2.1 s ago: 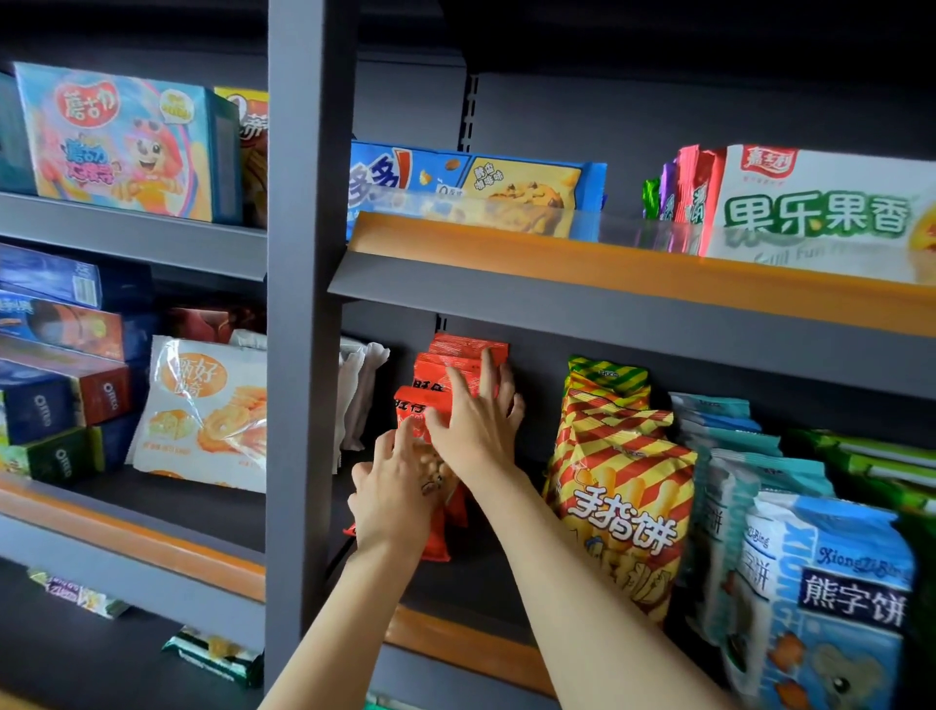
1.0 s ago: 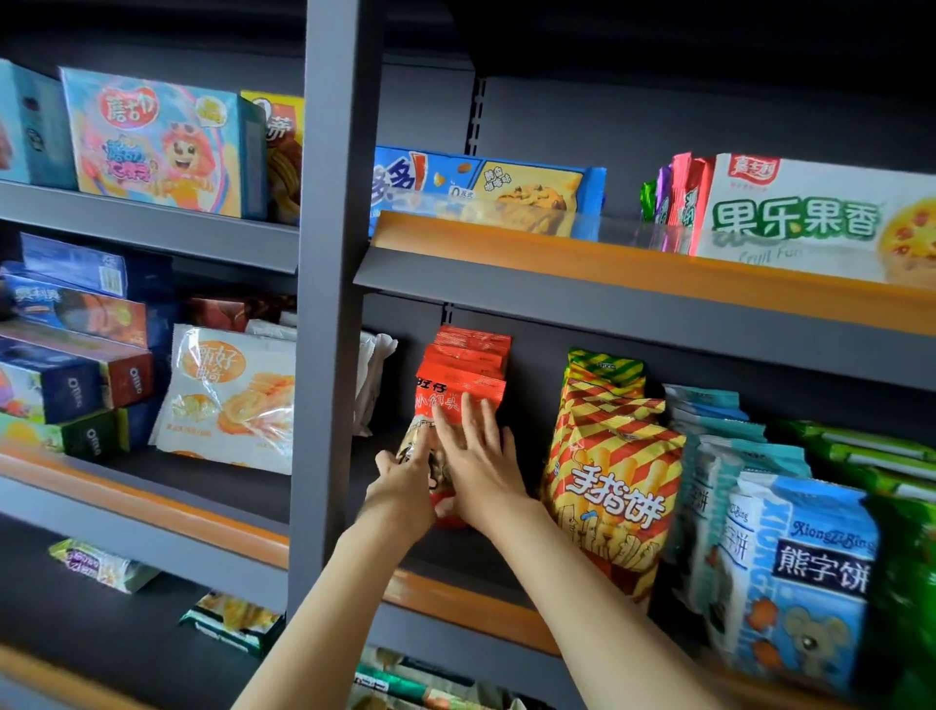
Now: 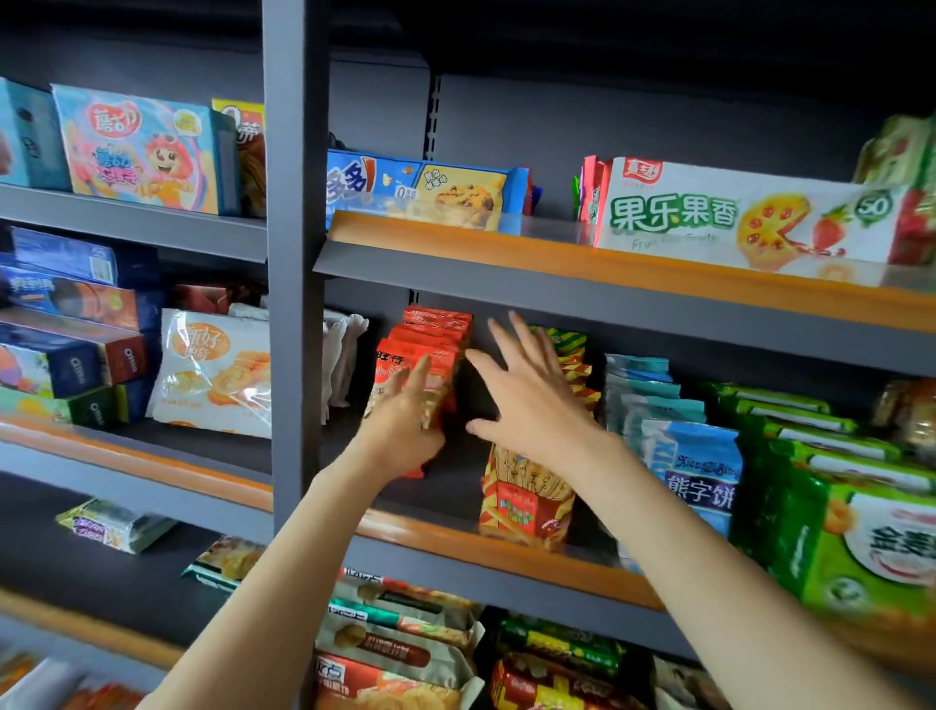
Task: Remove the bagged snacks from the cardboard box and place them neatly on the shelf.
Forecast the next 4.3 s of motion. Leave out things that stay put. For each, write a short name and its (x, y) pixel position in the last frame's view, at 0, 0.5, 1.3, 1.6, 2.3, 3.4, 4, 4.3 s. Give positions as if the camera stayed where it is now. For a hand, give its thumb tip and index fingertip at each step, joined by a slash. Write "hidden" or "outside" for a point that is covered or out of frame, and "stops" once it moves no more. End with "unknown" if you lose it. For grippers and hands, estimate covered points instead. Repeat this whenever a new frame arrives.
yellow and red striped finger biscuit bag: (532, 476) (537, 460) (535, 447) (525, 443) (518, 442) (497, 444) (503, 437) (500, 431)
left hand: (438, 432)/(424, 347) (524, 504)/(515, 381) (532, 500)/(524, 389) (525, 499)/(516, 390) (557, 452)/(530, 342) (547, 440)/(549, 342) (553, 433)/(539, 327) (512, 472)/(502, 347)
right hand: (466, 419)/(463, 337) (542, 491)/(525, 369) (535, 481)/(538, 360) (527, 476)/(527, 360) (520, 450)/(543, 346) (545, 383)/(557, 343) (558, 387)/(539, 338) (500, 444)/(521, 348)

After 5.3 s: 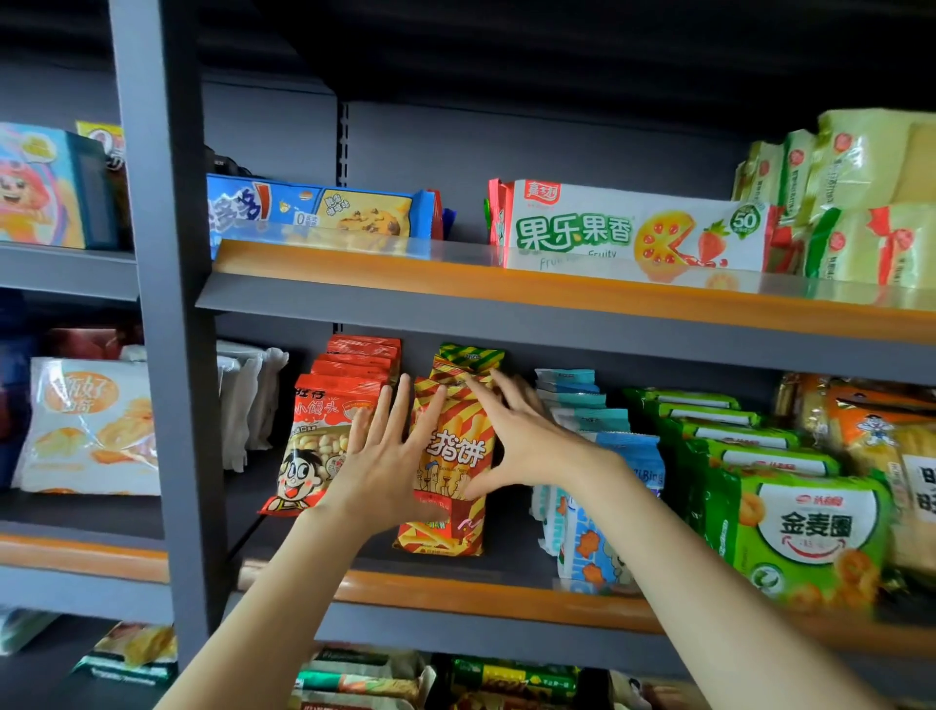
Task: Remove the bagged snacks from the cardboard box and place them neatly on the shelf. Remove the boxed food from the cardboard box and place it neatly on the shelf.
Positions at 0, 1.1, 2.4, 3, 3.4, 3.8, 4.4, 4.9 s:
orange Want Want senbei bag: (895, 471) (895, 471) (895, 471) (895, 471) (895, 471) (895, 471) (902, 500) (878, 477)
left hand: (456, 507)/(438, 380) (604, 525)/(579, 389) (719, 533)/(705, 419) (780, 550)/(762, 431) (761, 534)/(759, 435) (776, 541)/(779, 430) outside/(935, 425) (931, 513)/outside
right hand: (457, 492)/(466, 369) (596, 514)/(590, 397) (774, 537)/(758, 422) (815, 559)/(781, 451) (791, 547)/(768, 447) (808, 547)/(784, 441) outside (905, 526)/outside

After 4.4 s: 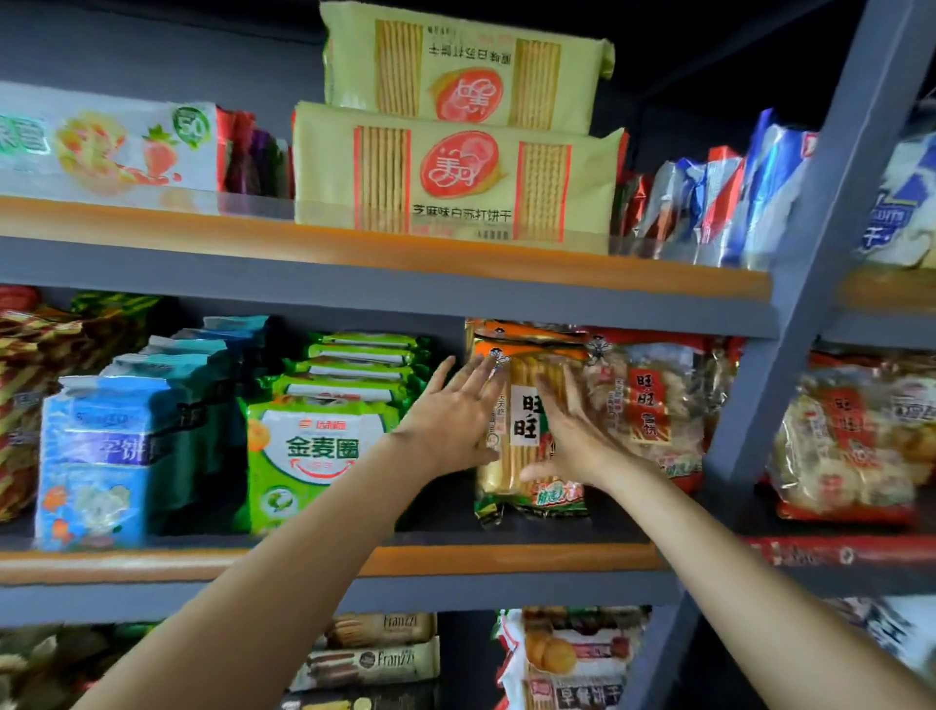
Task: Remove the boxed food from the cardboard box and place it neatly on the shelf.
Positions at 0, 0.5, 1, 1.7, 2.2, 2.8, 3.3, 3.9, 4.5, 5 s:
orange Want Want senbei bag: (529, 427) (534, 408) (501, 401) stops
red Want Want snow cracker bag: (845, 442) (845, 442) (845, 442) (845, 442) (845, 442) (845, 442) (845, 442) (845, 442) (818, 424) (823, 416)
left hand: (503, 443)/(505, 353) (535, 438)/(552, 337) (499, 405)/(510, 307) (487, 416)/(490, 353) (586, 435)/(599, 379) (739, 439)/(717, 376) (681, 441)/(670, 389) (677, 442)/(657, 381) (775, 477)/(783, 393) (777, 467)/(772, 392)
right hand: (515, 475)/(538, 366) (514, 452)/(550, 349) (486, 441)/(515, 344) (522, 455)/(531, 362) (659, 451)/(675, 390) (771, 467)/(769, 402) (674, 424)/(674, 371) (734, 437)/(737, 365) (833, 474)/(830, 390) (818, 471)/(811, 389)

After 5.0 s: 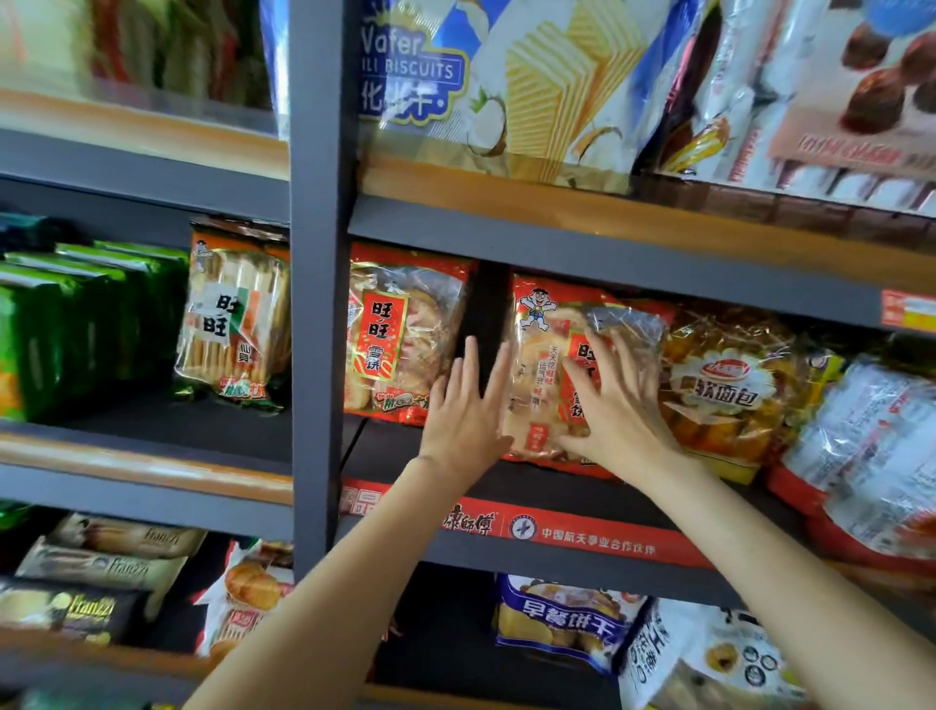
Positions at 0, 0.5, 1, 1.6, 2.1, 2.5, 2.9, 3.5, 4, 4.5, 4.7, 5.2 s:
left hand: (510, 428)/(502, 339) (456, 416)/(445, 351) (458, 430)/(449, 360) (191, 457)/(225, 405) outside/(20, 346) (31, 371)/(32, 265) (32, 350)/(55, 270) (203, 361)/(252, 305) (204, 362)/(257, 305) (218, 364)/(255, 303) (216, 365)/(247, 300) (168, 354)/(192, 282)
right hand: (547, 437)/(563, 344) (550, 398)/(514, 383) (531, 404)/(504, 392) (354, 353)/(338, 302) (177, 384)/(188, 302) (220, 359)/(175, 280) (194, 362)/(182, 284) (346, 369)/(324, 340) (351, 376)/(339, 353) (343, 373)/(329, 347) (338, 373)/(318, 333) (266, 372)/(224, 295)

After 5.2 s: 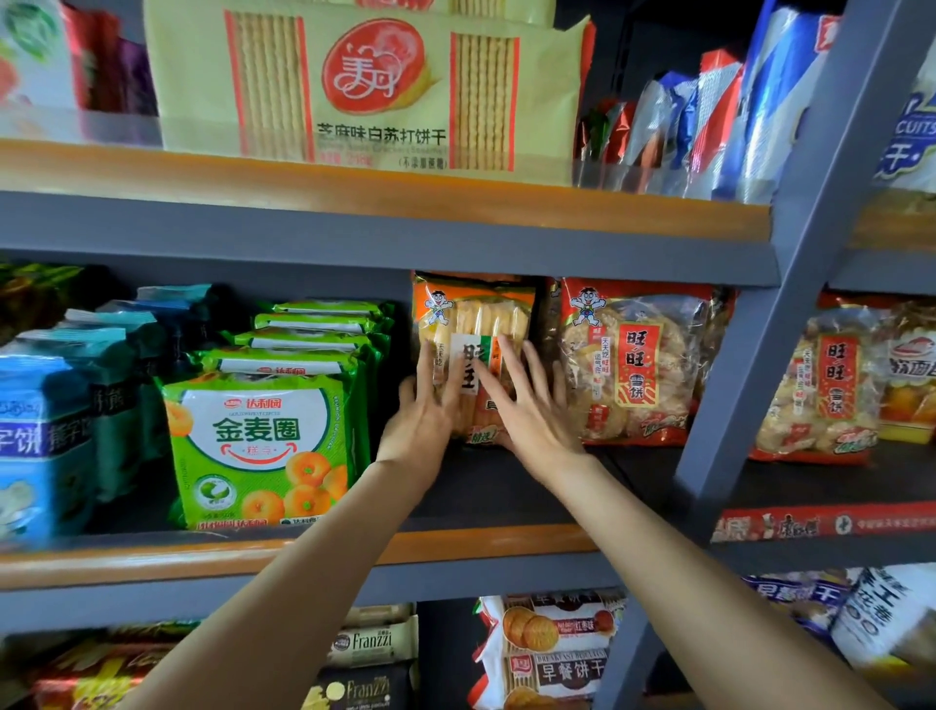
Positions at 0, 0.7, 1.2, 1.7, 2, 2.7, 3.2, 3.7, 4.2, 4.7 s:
left hand: (430, 417)/(458, 340) (691, 462)/(728, 393) (716, 448)/(692, 368) (643, 416)/(644, 345) (647, 412)/(640, 347) (404, 618)/(396, 513) (215, 484)/(228, 390) (81, 502)/(137, 417) outside outside
right hand: (521, 417)/(480, 347) (815, 441)/(827, 382) (725, 416)/(752, 334) (663, 400)/(682, 313) (684, 395)/(678, 327) (549, 487)/(563, 402) (242, 452)/(271, 344) (263, 441)/(265, 343) outside outside

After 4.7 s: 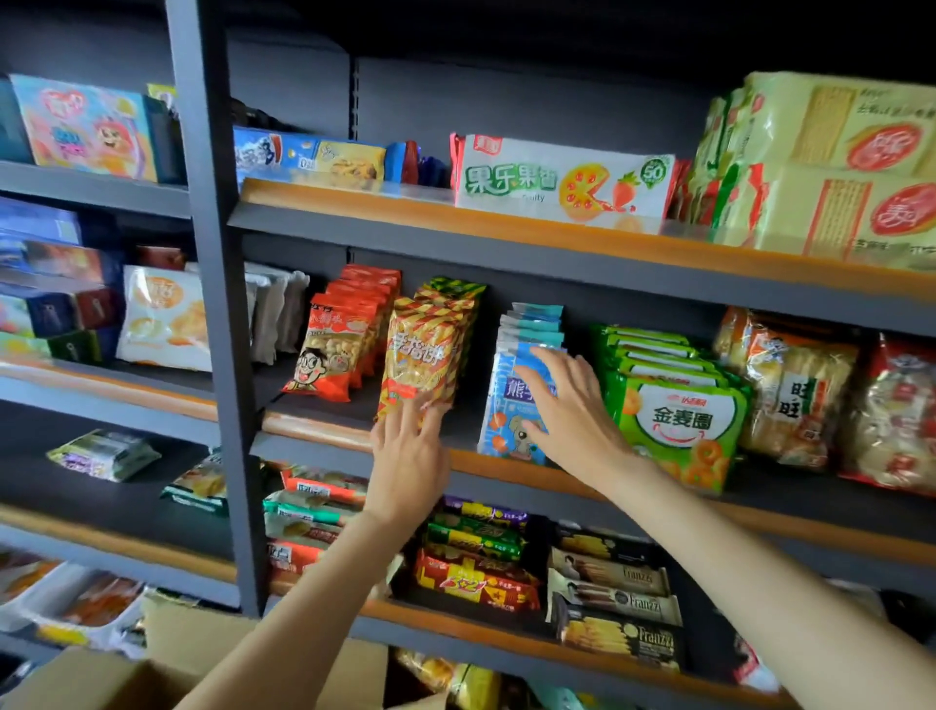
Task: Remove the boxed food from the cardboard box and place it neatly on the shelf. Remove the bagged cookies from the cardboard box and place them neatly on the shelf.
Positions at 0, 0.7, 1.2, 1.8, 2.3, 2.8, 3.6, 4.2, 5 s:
left hand: (434, 450)/(443, 421) (347, 560)/(346, 505) (344, 573)/(348, 497) (339, 573)/(353, 507) unknown
right hand: (528, 422)/(520, 365) (396, 542)/(385, 514) (387, 534)/(374, 513) (390, 530)/(381, 522) (421, 495)/(413, 482) (402, 491)/(395, 470) (350, 574)/(348, 516) (482, 593)/(481, 527) (494, 542)/(496, 525)

